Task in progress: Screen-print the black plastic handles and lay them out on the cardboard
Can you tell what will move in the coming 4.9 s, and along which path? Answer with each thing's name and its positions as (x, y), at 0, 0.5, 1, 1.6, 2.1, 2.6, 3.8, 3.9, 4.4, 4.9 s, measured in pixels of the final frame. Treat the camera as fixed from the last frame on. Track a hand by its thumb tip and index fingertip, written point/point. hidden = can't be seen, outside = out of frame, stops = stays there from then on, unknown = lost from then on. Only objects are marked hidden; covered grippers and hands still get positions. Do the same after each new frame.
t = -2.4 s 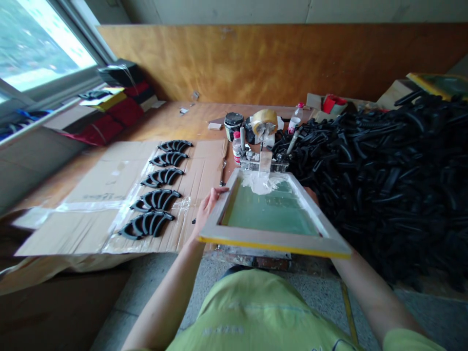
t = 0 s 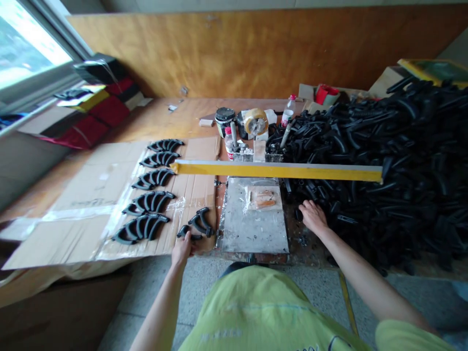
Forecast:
yellow-edged screen printing frame: (272, 171) (274, 167) (261, 214) (258, 215) (259, 215) (277, 164) (267, 172) (267, 172) (274, 171) (260, 217)
small squeegee: hidden hidden hidden (257, 197) (257, 187) hidden hidden hidden hidden hidden
curved black plastic handle: (300, 214) (257, 197) hidden hidden hidden (261, 197) (184, 236) (184, 236) (177, 239) (177, 239)
curved black plastic handle: hidden hidden hidden hidden hidden hidden hidden (282, 190) (258, 197) hidden
left hand: (191, 232)/(194, 241) (206, 178)/(210, 182) (216, 204)/(222, 200) (226, 216)/(223, 208) (226, 215)/(223, 208) (204, 165)/(217, 163) (189, 235)/(191, 245) (189, 235)/(191, 246) (201, 175)/(212, 173) (215, 204)/(221, 201)
right hand: (306, 213)/(299, 210) (264, 201)/(257, 198) (295, 177)/(290, 172) (263, 198)/(261, 200) (257, 192)/(253, 187) (276, 192)/(275, 185) (312, 182)/(317, 181) (285, 188)/(289, 188) (260, 204)/(262, 191) (289, 171)/(288, 163)

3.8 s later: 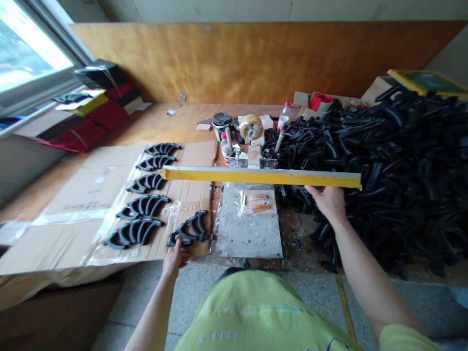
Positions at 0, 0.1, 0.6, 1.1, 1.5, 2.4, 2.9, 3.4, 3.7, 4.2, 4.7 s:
yellow-edged screen printing frame: (260, 177) (260, 177) (267, 175) (254, 221) (253, 219) (254, 214) (266, 163) stops
bunch of black plastic handles: (196, 225) (196, 225) (196, 225) (196, 225) (196, 225) (196, 225) (196, 225) (181, 234) (179, 235) (178, 231) (174, 225)
curved black plastic handle: (178, 241) (178, 241) (168, 243) (168, 243) (168, 243) (168, 243) (168, 243) hidden hidden hidden hidden
curved black plastic handle: hidden (276, 195) (253, 201) hidden hidden hidden (252, 199) (166, 260) (170, 259) (173, 254) hidden
left hand: (183, 240)/(185, 250) (183, 239)/(184, 251) (194, 179)/(205, 178) (208, 208)/(215, 205) (220, 220)/(219, 212) (201, 198)/(215, 199) (218, 201)/(226, 201) (166, 256)/(176, 260) (169, 253)/(177, 259) (174, 251)/(184, 257) (173, 237)/(178, 242)
right hand: (305, 187)/(310, 185) (279, 192)/(283, 192) (255, 209)/(256, 195) (282, 175)/(282, 167) (254, 195)/(252, 195) (274, 161)/(274, 154) (261, 203)/(259, 202) (198, 235)/(197, 228) (194, 237)/(196, 226) (192, 233)/(197, 222) (187, 225)/(191, 221)

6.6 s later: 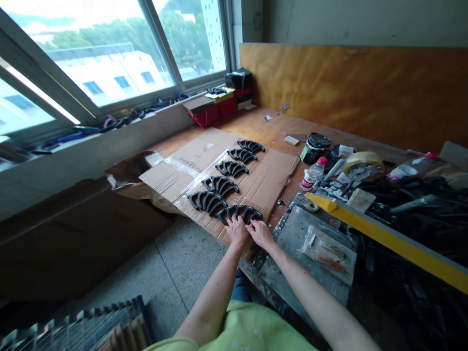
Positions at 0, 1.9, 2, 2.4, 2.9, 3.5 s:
yellow-edged screen printing frame: (384, 237) (384, 237) (384, 237) (355, 232) (329, 271) (309, 267)
bunch of black plastic handles: (241, 214) (281, 156) stops
curved black plastic handle: hidden hidden (428, 330) (324, 247) hidden hidden
right hand: (247, 225)/(248, 224) outside/(422, 340) (429, 348)/(408, 332) (326, 255)/(318, 247) (403, 272)/(390, 255) (335, 253)/(329, 253)

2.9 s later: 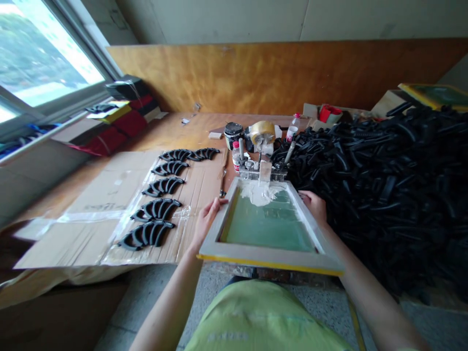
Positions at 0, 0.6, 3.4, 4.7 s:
left hand: (221, 200)/(228, 205) (231, 222)/(230, 216) (218, 200)/(227, 200) (222, 207)/(228, 206)
right hand: (299, 195)/(292, 189) (265, 208)/(262, 210) (300, 195)/(293, 195) (274, 176)/(273, 164)

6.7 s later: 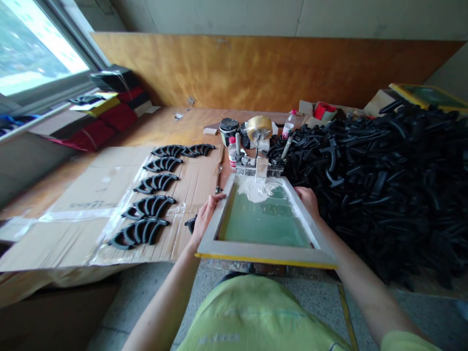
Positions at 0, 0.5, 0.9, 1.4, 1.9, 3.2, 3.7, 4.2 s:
yellow-edged screen printing frame: (262, 219) (258, 223) (258, 224) (263, 213) (271, 180) (271, 180) (275, 178) (263, 217)
curved black plastic handle: hidden hidden hidden hidden (249, 206) hidden (182, 233) (182, 233)
curved black plastic handle: hidden hidden hidden hidden hidden (314, 194) (257, 205) hidden
left hand: (215, 197)/(225, 197) (228, 217)/(226, 210) (228, 218)/(227, 211) (212, 190)/(225, 192) (243, 213)/(249, 217) (195, 219)/(196, 231) (210, 168)/(220, 172) (215, 197)/(223, 198)

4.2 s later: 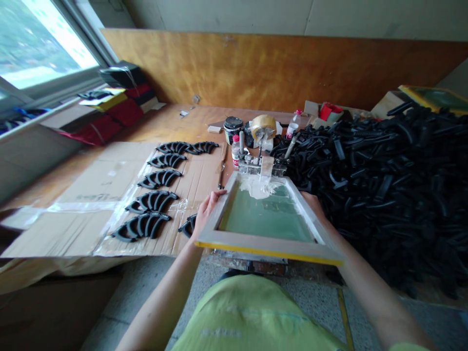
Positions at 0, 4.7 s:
yellow-edged screen printing frame: (265, 215) (302, 201)
left hand: (217, 194)/(226, 195) (205, 162)/(204, 166)
right hand: (301, 193)/(293, 191) (268, 226)/(270, 230)

